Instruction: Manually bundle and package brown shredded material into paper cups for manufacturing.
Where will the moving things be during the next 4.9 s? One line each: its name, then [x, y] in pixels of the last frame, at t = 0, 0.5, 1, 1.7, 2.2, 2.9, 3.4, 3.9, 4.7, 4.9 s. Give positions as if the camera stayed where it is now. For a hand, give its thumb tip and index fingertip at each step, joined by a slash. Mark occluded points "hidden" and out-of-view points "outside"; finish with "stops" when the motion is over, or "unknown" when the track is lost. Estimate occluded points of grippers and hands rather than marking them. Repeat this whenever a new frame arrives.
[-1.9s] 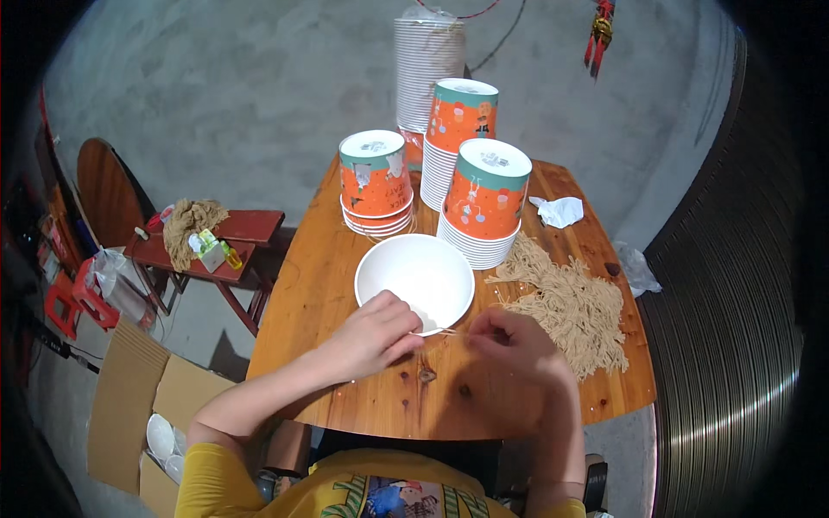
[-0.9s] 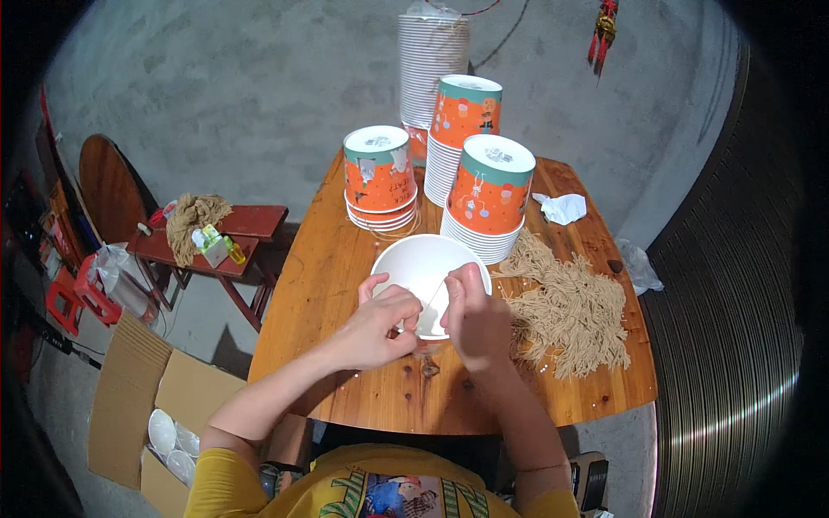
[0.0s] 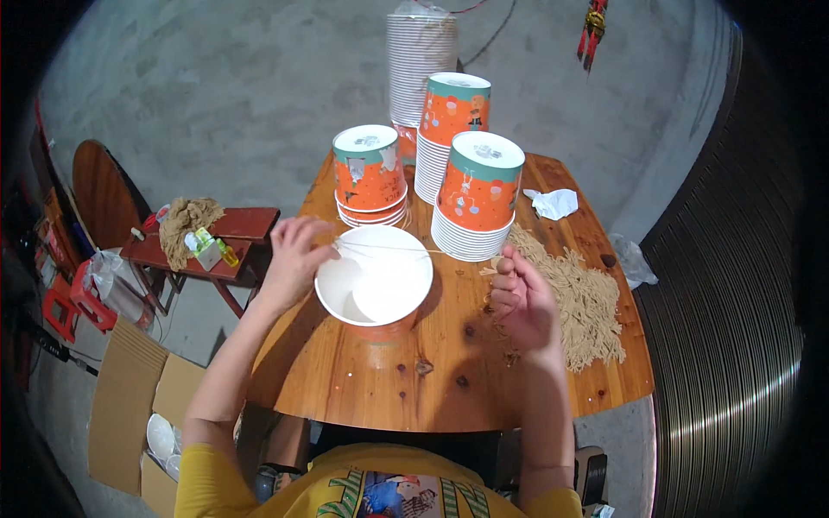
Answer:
brown twine strand: [447, 253] [444, 276] [418, 292] [416, 273] [402, 263] [405, 274] [407, 275] [410, 278] [417, 301] [441, 284]
left hand: [324, 264]/[331, 251] [451, 355]/[459, 362] [432, 344]/[418, 335] [371, 309]/[371, 298] [360, 299]/[378, 273] [366, 320]/[390, 294] [367, 320]/[390, 293] [375, 321]/[397, 291] [414, 325]/[407, 326] [408, 312]/[401, 312]
right hand: [516, 254]/[504, 252] [492, 271]/[481, 267] [431, 346]/[426, 336] [444, 310]/[448, 309] [408, 309]/[415, 302] [406, 324]/[411, 315] [409, 322]/[415, 315] [413, 311]/[422, 306] [424, 334]/[428, 327] [439, 340]/[446, 335]

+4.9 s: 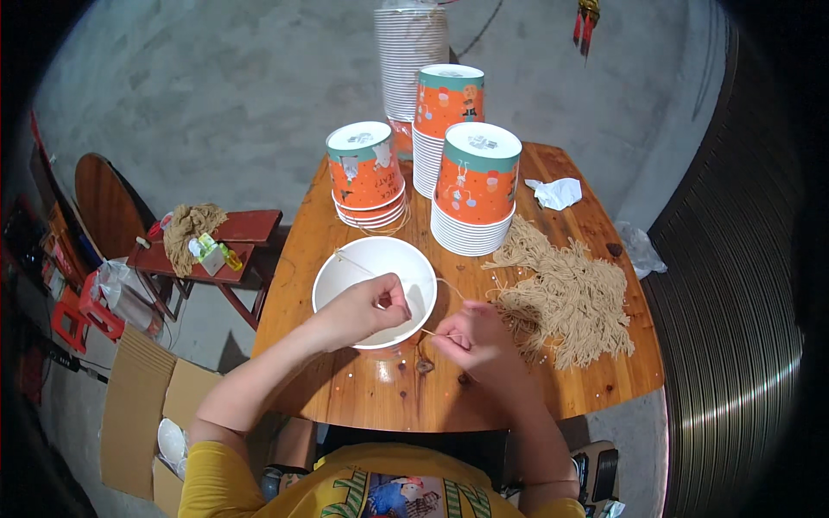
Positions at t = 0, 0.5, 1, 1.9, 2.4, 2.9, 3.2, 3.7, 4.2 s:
brown twine strand: [438, 281] [421, 304] [429, 303] [420, 311] [425, 306] [420, 313] stops
left hand: [404, 312]/[397, 311] [427, 307]/[428, 304] [433, 314]/[434, 321] [426, 308]/[426, 314] [422, 317]/[423, 315] [416, 315]/[422, 309] [415, 323]/[422, 311] [411, 329]/[418, 306] [411, 327]/[407, 317]
right hand: [437, 339]/[445, 333] [429, 325]/[434, 316] [434, 296]/[438, 288] [425, 328]/[430, 321] [430, 316]/[434, 319] [422, 330]/[427, 324] [426, 328]/[429, 317] [418, 327]/[428, 320] [419, 326]/[430, 320]

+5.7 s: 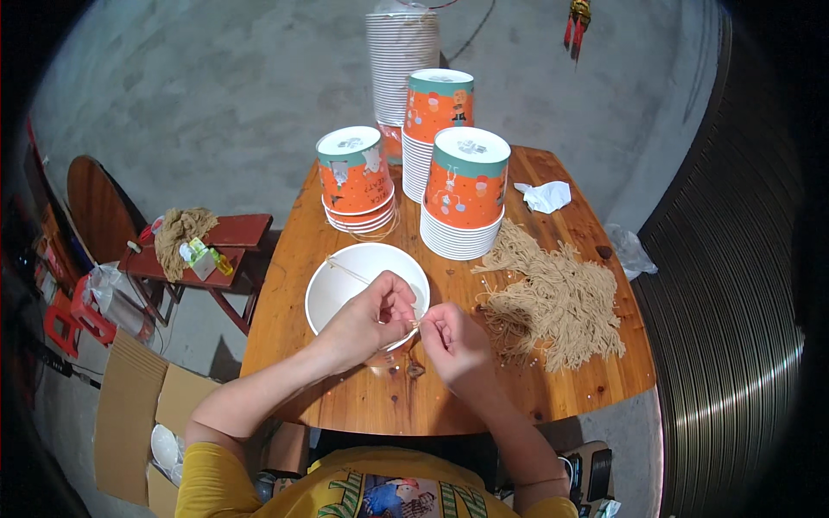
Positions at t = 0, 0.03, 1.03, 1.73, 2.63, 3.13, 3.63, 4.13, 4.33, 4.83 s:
orange and teal paper bucket: [368, 299] [368, 299] [368, 299] [368, 299] [361, 302] [387, 306] [393, 306] [342, 310] [327, 237] [353, 143]
brown twine strand: [414, 320] [414, 320] [413, 310] [416, 324] [404, 301] [392, 286] [405, 278] [385, 252] [378, 243] [362, 222]
left hand: [409, 323]/[408, 308] [409, 322]/[408, 305] [409, 327]/[408, 299] [409, 335]/[409, 316] [398, 340]/[388, 323] [381, 362]/[372, 351] [378, 354]/[370, 351] [334, 237]/[338, 230] [294, 158]/[325, 168] [342, 155]/[308, 122]
right hand: [424, 326]/[428, 323] [425, 324]/[429, 323] [421, 338]/[424, 334] [429, 325]/[426, 326] [435, 338]/[440, 326] [398, 330]/[398, 320] [401, 311]/[401, 305] [405, 307]/[407, 297] [409, 225]/[401, 233] [391, 166]/[385, 177]

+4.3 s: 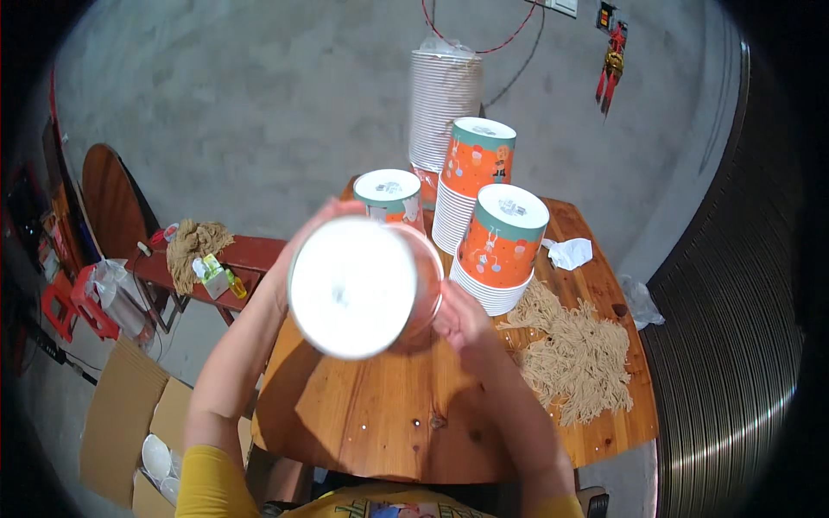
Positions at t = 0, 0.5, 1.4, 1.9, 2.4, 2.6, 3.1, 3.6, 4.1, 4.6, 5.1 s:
orange and teal paper bucket: [364, 286] [390, 186] [391, 215] stops
orange and teal paper bucket: [501, 237] [501, 237] [502, 232] [553, 194] [435, 329] [429, 331] stops
brown twine strand: [419, 301] [403, 277] [403, 277] [403, 277] hidden hidden hidden hidden hidden hidden hidden
brown twine strand: hidden hidden hidden hidden hidden hidden hidden hidden [496, 359] [503, 363] [486, 414]
left hand: [336, 201]/[366, 213] [379, 198]/[344, 157] [388, 278]/[383, 261] [475, 283]/[470, 241] [446, 374]/[445, 364] [438, 388]/[442, 377] [446, 385]/[452, 365] [466, 436]/[479, 422] [472, 426]/[477, 417] [491, 411]/[497, 384] [482, 423]/[474, 419]
right hand: [446, 281]/[437, 288] [425, 213]/[418, 224] [494, 211]/[502, 199] [596, 215]/[608, 188] [525, 346]/[528, 343] [521, 353]/[522, 350] [515, 342]/[519, 347] [516, 348]/[518, 346] [502, 343]/[505, 340] [511, 351]/[514, 351] [485, 423]/[486, 415]

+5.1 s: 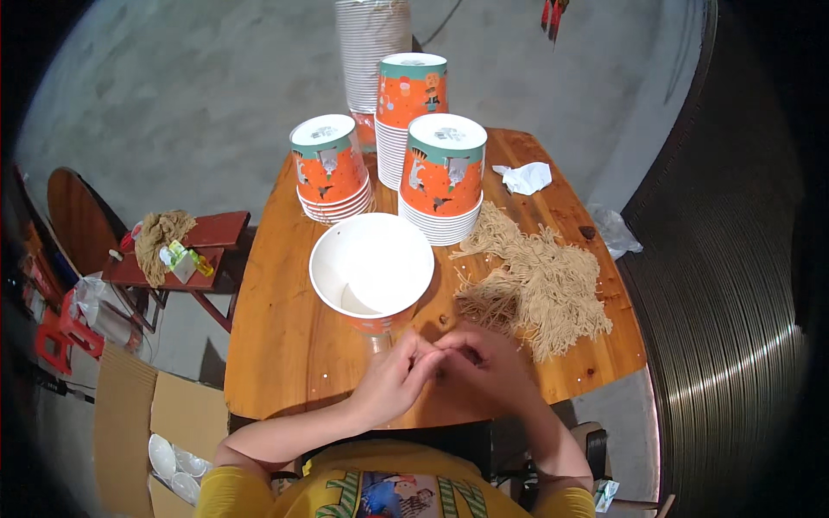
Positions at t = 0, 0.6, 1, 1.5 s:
orange and teal paper bucket: [372, 271] [360, 267] stops
brown twine strand: [442, 348] [422, 317] [388, 298] [389, 313]
left hand: [438, 358]/[431, 355] [357, 289]/[374, 272] [346, 297]/[361, 274] [356, 307]/[376, 283]
right hand: [442, 358]/[443, 350] [425, 324]/[427, 319] [394, 302]/[395, 297] [399, 310]/[399, 303]

